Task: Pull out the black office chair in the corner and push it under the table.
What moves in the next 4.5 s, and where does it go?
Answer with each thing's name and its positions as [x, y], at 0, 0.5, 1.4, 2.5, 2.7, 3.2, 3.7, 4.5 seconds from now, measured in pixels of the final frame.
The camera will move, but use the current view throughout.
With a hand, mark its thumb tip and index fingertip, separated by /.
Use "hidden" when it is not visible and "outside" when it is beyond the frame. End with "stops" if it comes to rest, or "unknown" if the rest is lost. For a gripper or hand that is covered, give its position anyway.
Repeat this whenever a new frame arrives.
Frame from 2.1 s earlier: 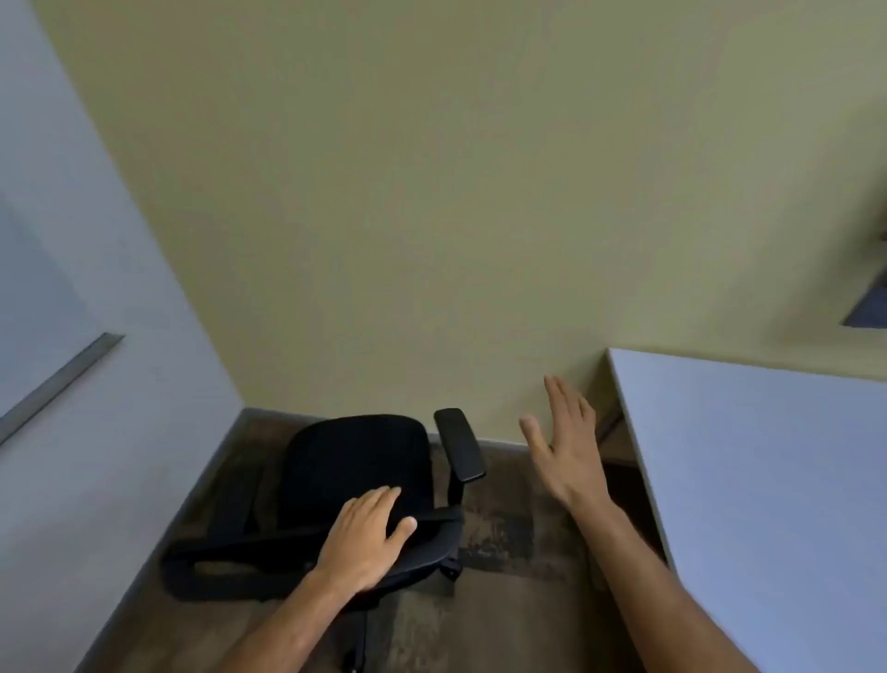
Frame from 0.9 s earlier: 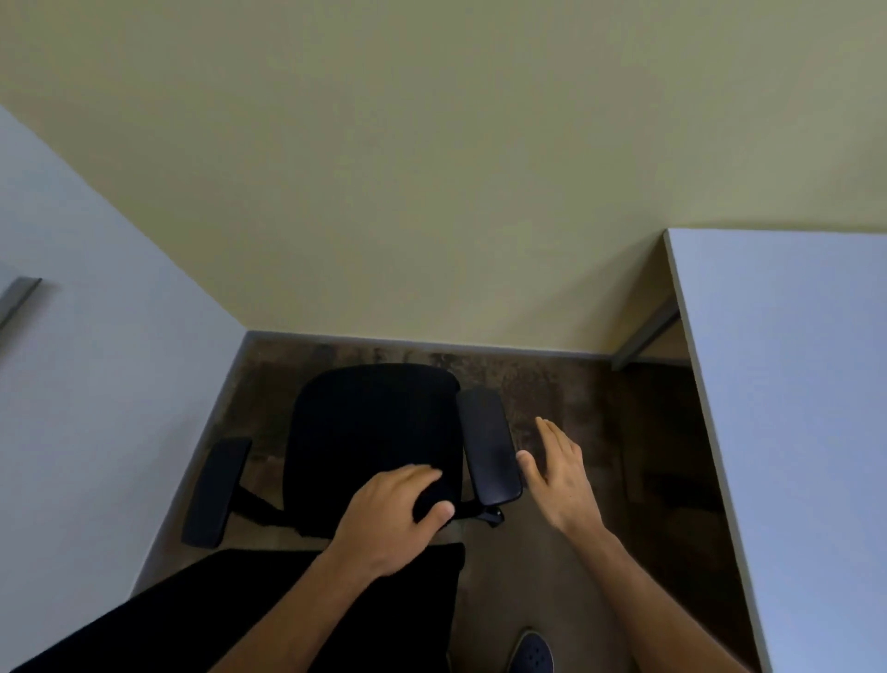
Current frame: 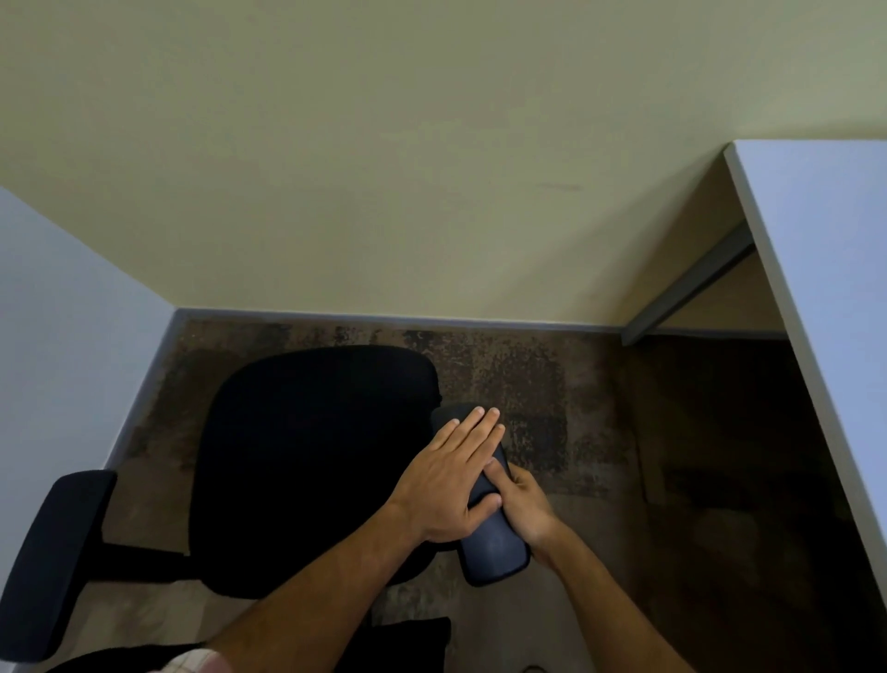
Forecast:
black office chair: [298, 534] [298, 534] outside outside [610, 669] [678, 563] [737, 523] [745, 506]
left hand: [499, 495]/[499, 425] [484, 509]/[481, 433] unknown
right hand: [483, 461]/[466, 477] [499, 481]/[509, 458] unknown

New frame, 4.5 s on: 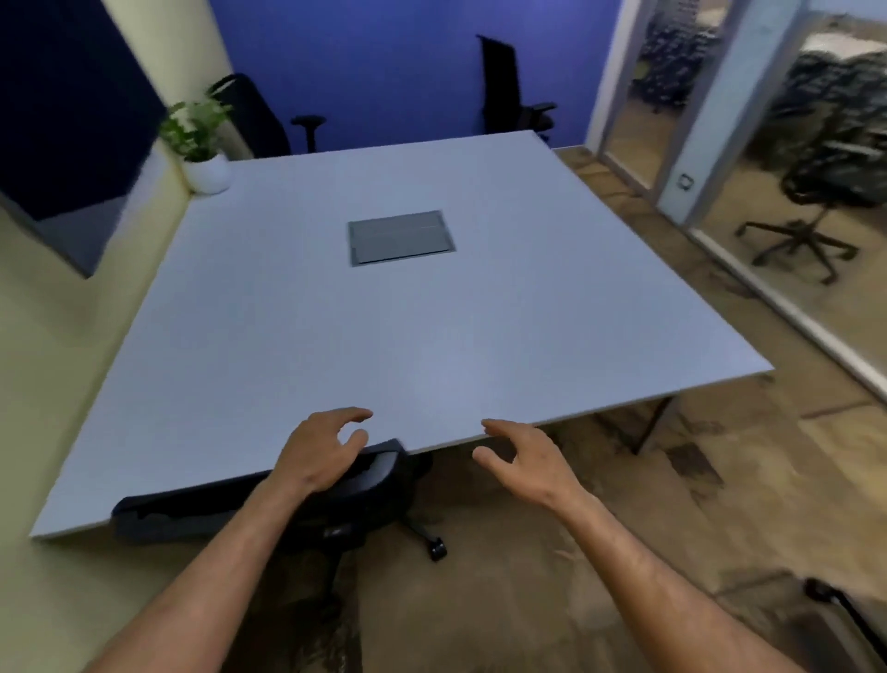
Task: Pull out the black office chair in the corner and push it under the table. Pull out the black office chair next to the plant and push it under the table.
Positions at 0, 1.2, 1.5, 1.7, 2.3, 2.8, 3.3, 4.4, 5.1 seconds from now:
black office chair: [845, 611] [845, 611] outside outside outside outside [745, 652] [602, 465] [615, 439]
left hand: [362, 432]/[372, 416] outside outside outside outside outside outside [616, 461]/[591, 459] [600, 405]/[579, 408]
right hand: [478, 448]/[484, 420] outside outside outside outside outside outside [695, 426]/[698, 434] [675, 377]/[677, 388]

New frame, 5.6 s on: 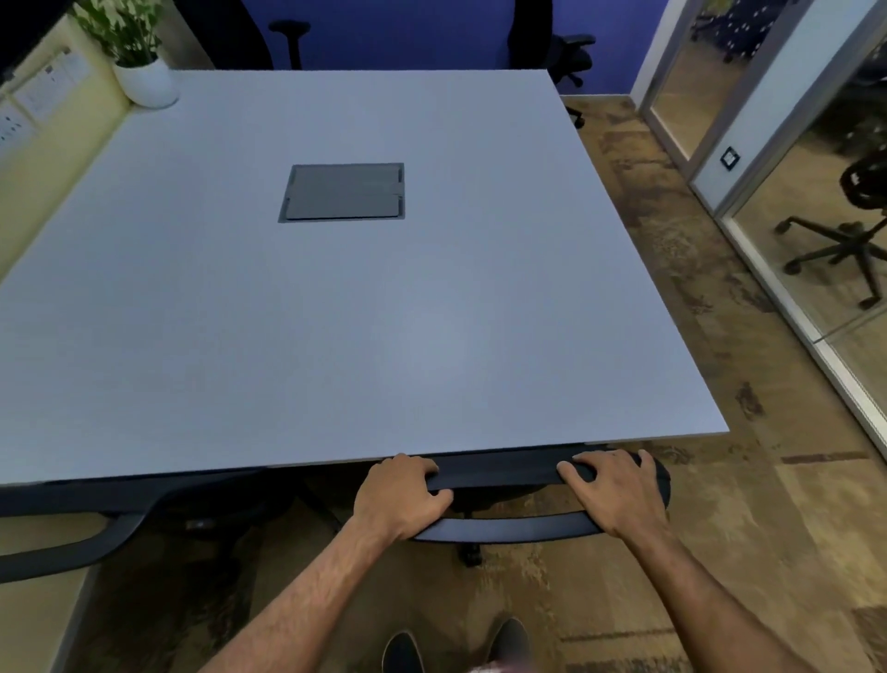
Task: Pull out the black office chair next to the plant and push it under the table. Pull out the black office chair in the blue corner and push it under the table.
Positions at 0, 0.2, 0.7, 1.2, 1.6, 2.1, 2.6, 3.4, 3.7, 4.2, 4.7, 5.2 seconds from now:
black office chair: [506, 493] [507, 496] outside stops
left hand: [448, 487]/[434, 476] [462, 488]/[440, 475] [814, 440]/[753, 396] outside/[870, 291] outside/[849, 198] [850, 110]/[810, 97] [743, 33]/[715, 26] outside outside outside outside outside
right hand: [564, 462]/[574, 463] [580, 470]/[582, 457] [875, 453]/[872, 415] outside outside [881, 116]/[879, 98] [766, 32]/[771, 17] outside outside outside outside outside

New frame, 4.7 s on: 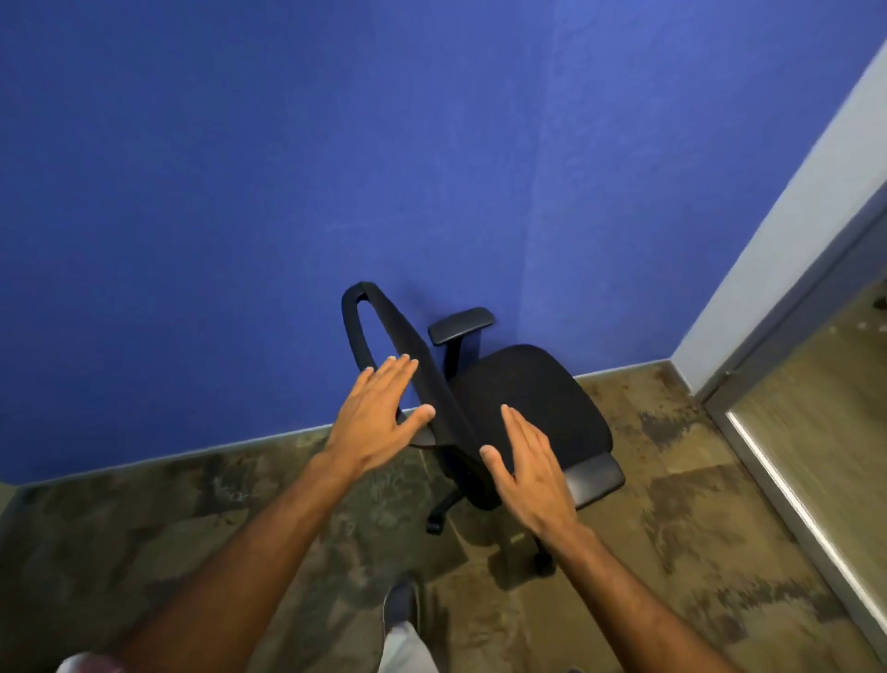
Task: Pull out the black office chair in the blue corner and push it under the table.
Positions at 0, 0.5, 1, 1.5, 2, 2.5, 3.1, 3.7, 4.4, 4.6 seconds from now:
black office chair: [485, 409] [486, 418] [486, 435] [444, 483] [382, 525] [318, 588] outside outside outside outside
left hand: [430, 404]/[413, 357] [396, 360]/[416, 342] [384, 384]/[395, 383] [298, 441]/[313, 434] [201, 461]/[232, 450] [93, 513]/[141, 507] [84, 529]/[122, 549] [115, 550]/[143, 572] outside outside
right hand: [487, 448]/[508, 408] [414, 400]/[446, 398] [418, 471]/[424, 450] [284, 550]/[314, 527] [121, 577]/[167, 568] outside/[13, 640] outside outside outside outside

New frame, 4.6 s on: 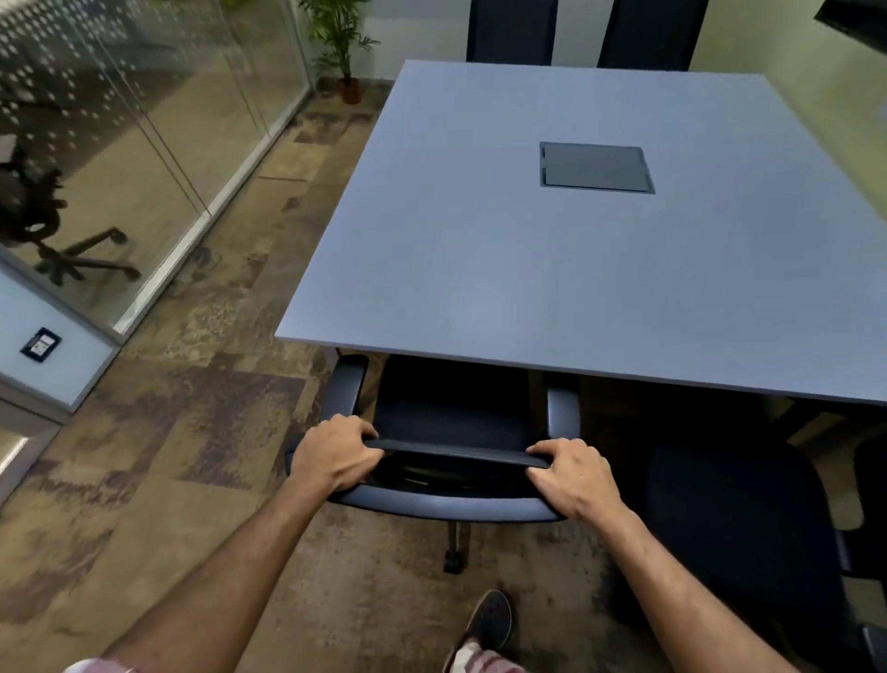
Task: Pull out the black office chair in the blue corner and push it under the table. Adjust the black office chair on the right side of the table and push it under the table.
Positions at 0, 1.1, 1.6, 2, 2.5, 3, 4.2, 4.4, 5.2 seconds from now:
black office chair: [452, 444] [444, 351] [402, 390] stops
black office chair: [748, 520] [748, 520] [748, 520] [748, 520] [748, 520] [748, 520] [748, 520] [748, 520] outside
left hand: [378, 448]/[379, 442] [387, 325]/[388, 322] [483, 325]/[489, 322] [676, 399]/[681, 381] outside outside outside outside outside
right hand: [532, 469]/[526, 451] [505, 338]/[504, 337] [552, 329]/[563, 329] [785, 441]/[776, 426] outside outside outside outside outside

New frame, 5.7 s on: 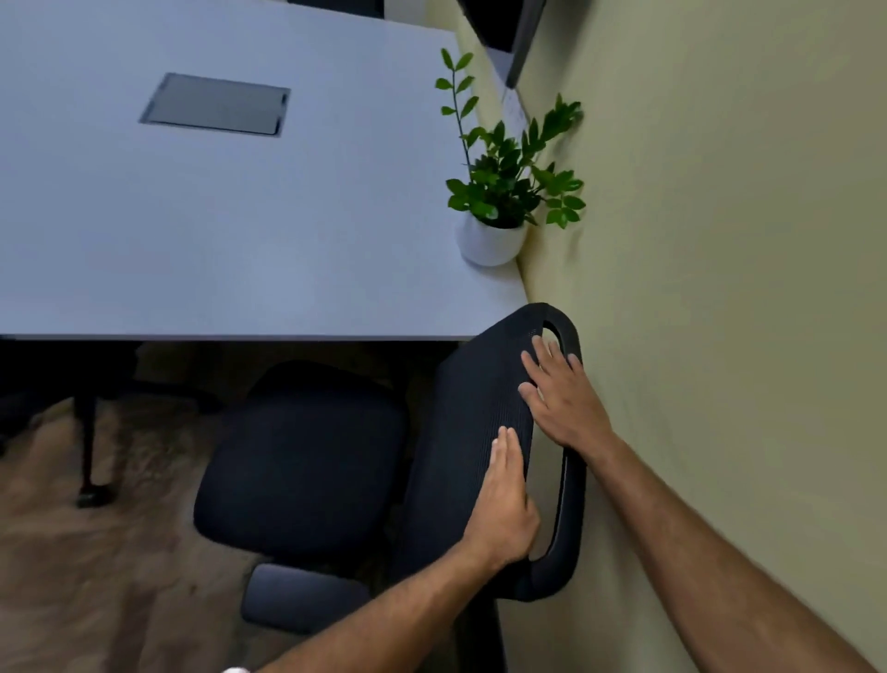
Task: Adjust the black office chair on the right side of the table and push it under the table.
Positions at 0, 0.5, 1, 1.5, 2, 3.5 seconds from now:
black office chair: [395, 479] [366, 505] [321, 548] [287, 652] [289, 582] [273, 365]
left hand: [510, 496]/[505, 430] [388, 640]/[386, 573] outside outside outside [149, 304]/[152, 311]
right hand: [526, 384]/[528, 353] [495, 554]/[490, 508] outside/[426, 628] outside outside/[406, 603] [295, 302]/[335, 297]

